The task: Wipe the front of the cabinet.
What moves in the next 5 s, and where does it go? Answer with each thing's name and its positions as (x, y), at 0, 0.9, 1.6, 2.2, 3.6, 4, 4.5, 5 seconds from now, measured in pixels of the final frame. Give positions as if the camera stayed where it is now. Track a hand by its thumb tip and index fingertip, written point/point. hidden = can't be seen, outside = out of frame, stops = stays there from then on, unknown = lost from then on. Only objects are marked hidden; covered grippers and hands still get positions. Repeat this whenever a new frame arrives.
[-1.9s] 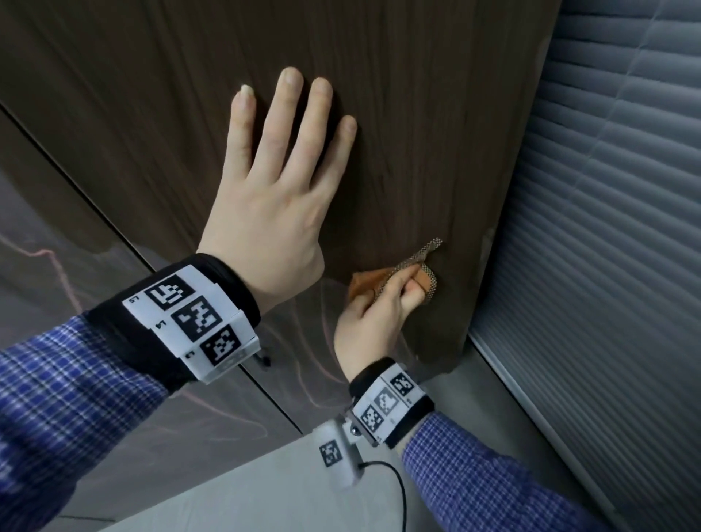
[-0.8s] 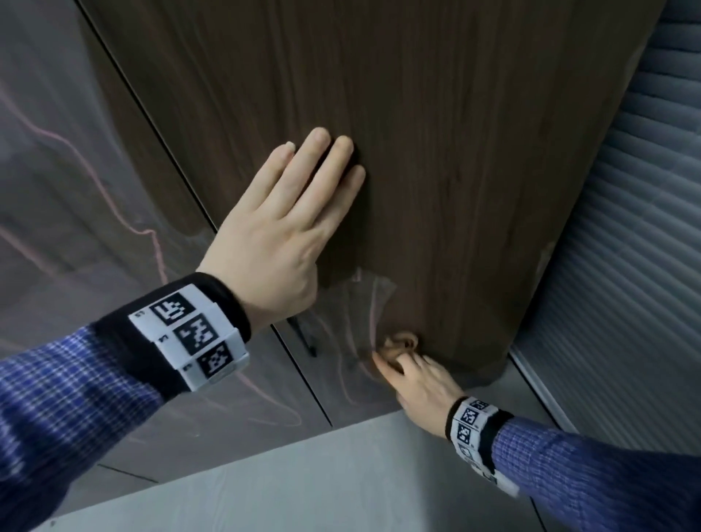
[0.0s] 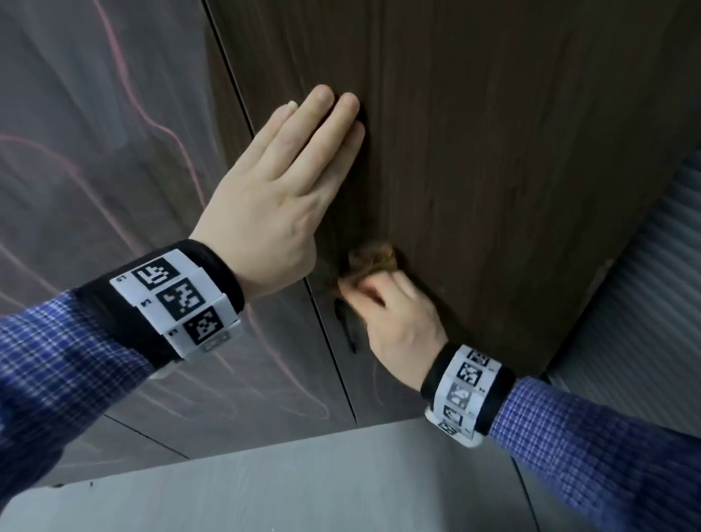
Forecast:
orange-brown cleaning cloth: (372, 261) (365, 375) (368, 373) (367, 386) (411, 411) (429, 411) (409, 411) (467, 396)
left hand: (308, 193)/(351, 123) (361, 320)/(370, 244) (365, 311)/(370, 241) (365, 309)/(372, 239) (367, 310)/(369, 238) (367, 307)/(369, 239) (367, 309)/(367, 239) (411, 311)/(375, 244)
right hand: (371, 302)/(346, 286) (392, 409)/(367, 394) (374, 406)/(353, 379) (384, 413)/(353, 391) (431, 449)/(402, 423) (451, 448)/(423, 414) (417, 438)/(402, 410) (463, 428)/(456, 408)

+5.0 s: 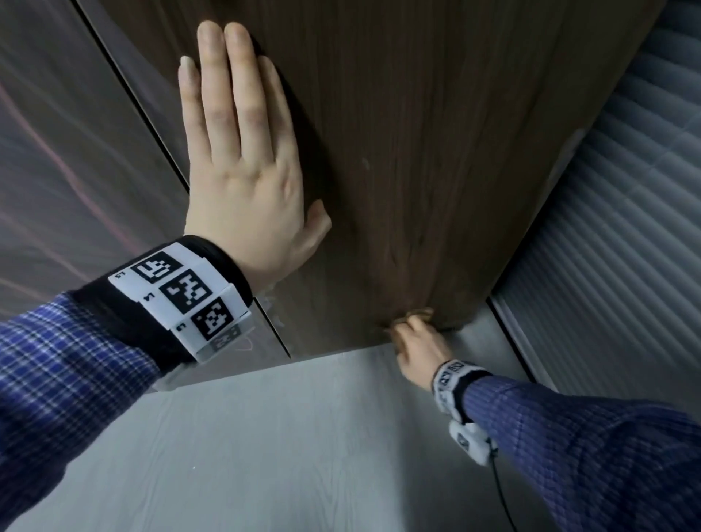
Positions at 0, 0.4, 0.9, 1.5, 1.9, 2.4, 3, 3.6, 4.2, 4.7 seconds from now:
orange-brown cleaning cloth: (410, 321) (453, 317) (291, 285) (137, 195) (0, 22) outside outside outside hidden hidden
left hand: (322, 186)/(258, 65) (277, 199)/(254, 69) (164, 175)/(160, 52) outside unknown
right hand: (403, 353)/(397, 334) (458, 340)/(449, 320) (309, 327)/(278, 306) (155, 267)/(144, 168) (47, 97)/outside outside outside outside unknown

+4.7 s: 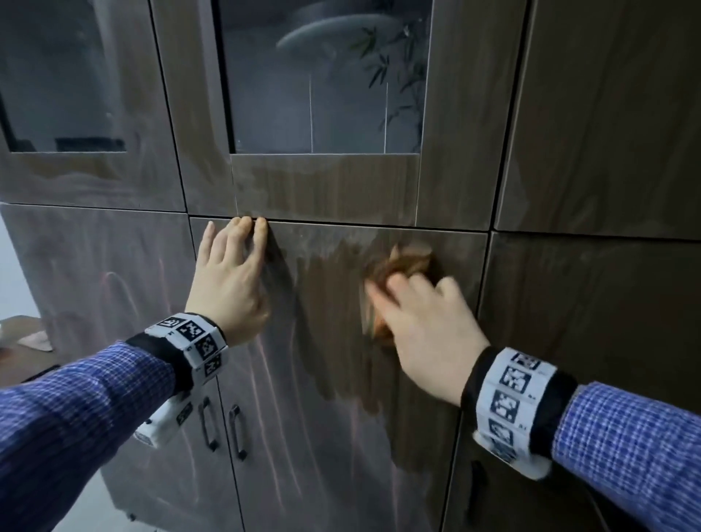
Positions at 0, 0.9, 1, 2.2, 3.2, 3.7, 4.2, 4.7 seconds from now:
orange-brown cleaning cloth: (392, 274) (359, 229) (352, 214) (220, 337) (250, 388) (299, 444) (342, 371) (359, 418)
left hand: (260, 301)/(257, 225) (231, 298)/(252, 224) (231, 295)/(252, 221) (184, 302)/(180, 238) (212, 363)/(223, 302) (227, 365)/(246, 309) (278, 389)/(293, 333) (293, 414)/(316, 356)
right hand: (400, 334)/(377, 284) (379, 316)/(365, 264) (365, 309)/(354, 253) (249, 403)/(236, 354) (280, 455)/(272, 397) (333, 527)/(322, 459) (344, 467)/(346, 401) (377, 502)/(376, 440)

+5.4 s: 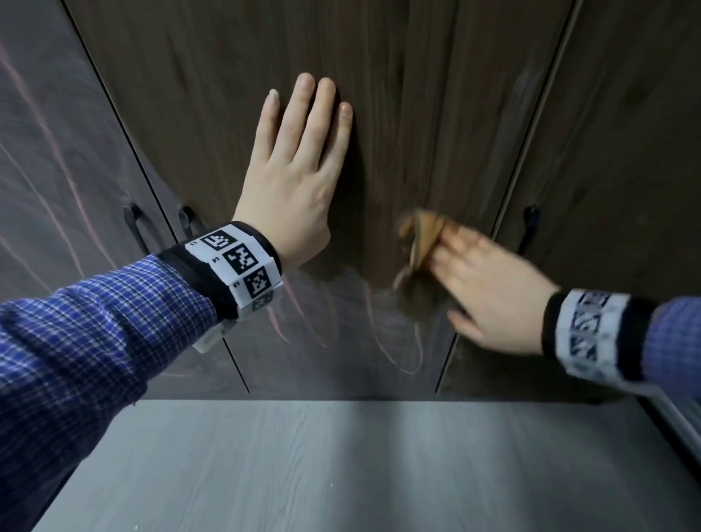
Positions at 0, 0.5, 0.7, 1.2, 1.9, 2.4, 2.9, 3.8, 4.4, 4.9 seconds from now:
orange-brown cleaning cloth: (422, 237) (384, 330) (381, 363) (401, 302) (397, 381) (385, 335) (344, 205) (258, 136) (231, 256) (237, 309)
left hand: (312, 193)/(340, 105) (343, 231)/(380, 155) (342, 230)/(380, 153) (388, 284)/(414, 223) (375, 271)/(413, 224) (352, 264)/(362, 190) (300, 241)/(320, 159) (203, 186)/(200, 104) (159, 204)/(180, 121) (117, 256)/(150, 171)
right hand: (456, 312)/(438, 254) (451, 375)/(414, 329) (459, 392)/(421, 360) (449, 355)/(420, 306) (443, 395)/(410, 372) (451, 382)/(413, 337) (376, 298)/(355, 236) (305, 252)/(281, 176) (287, 318)/(250, 265) (284, 359)/(249, 311)

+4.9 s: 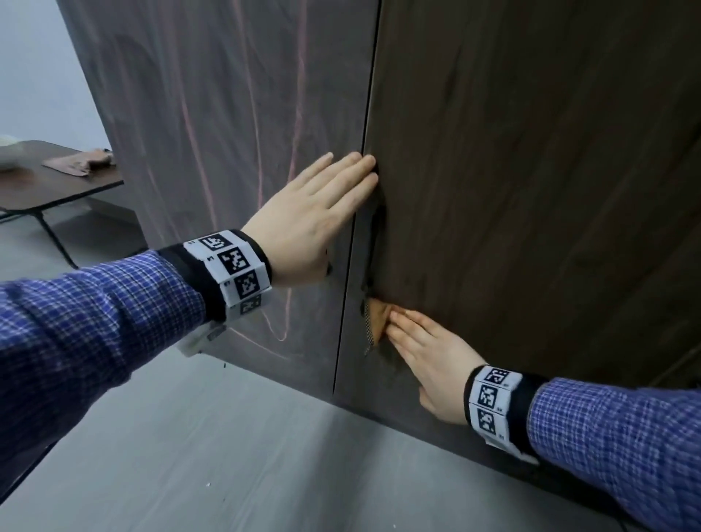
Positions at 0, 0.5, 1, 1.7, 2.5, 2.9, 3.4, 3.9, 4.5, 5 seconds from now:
orange-brown cleaning cloth: (377, 319) (392, 221) (364, 176) (363, 331) (407, 400) (323, 365) (320, 380) (334, 403) (436, 439) (415, 402)
left hand: (317, 243)/(369, 174) (323, 183)/(340, 111) (318, 221)/(350, 156) (346, 274)/(378, 206) (362, 271)/(402, 213) (369, 271)/(403, 212) (373, 269)/(401, 211) (376, 274)/(400, 210) (378, 270)/(404, 211) (382, 271)/(397, 215)
right hand: (411, 385)/(388, 324) (423, 307)/(411, 245) (325, 276)/(349, 200) (394, 382)/(377, 334) (454, 437)/(424, 406) (355, 396)/(333, 365) (347, 412)/(332, 380) (360, 435)/(348, 408) (472, 469)/(448, 438) (460, 454)/(438, 408)

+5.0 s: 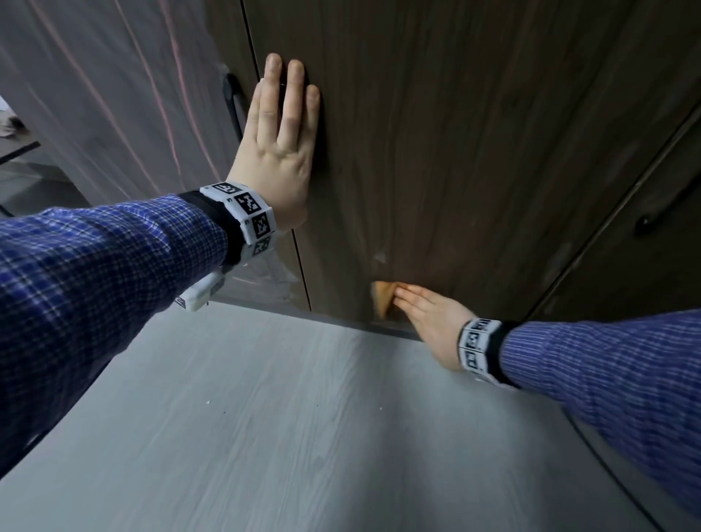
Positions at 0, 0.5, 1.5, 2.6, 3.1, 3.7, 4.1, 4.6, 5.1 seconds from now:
orange-brown cleaning cloth: (382, 297) (444, 332) (379, 258) (165, 12) outside outside outside outside outside
left hand: (307, 158)/(307, 85) (300, 168)/(307, 87) (299, 175)/(308, 89) outside outside outside outside outside outside
right hand: (427, 335)/(405, 300) (484, 357)/(461, 335) (448, 307)/(410, 265) (219, 119)/(207, 49) (169, 49)/outside outside outside (114, 42)/outside outside

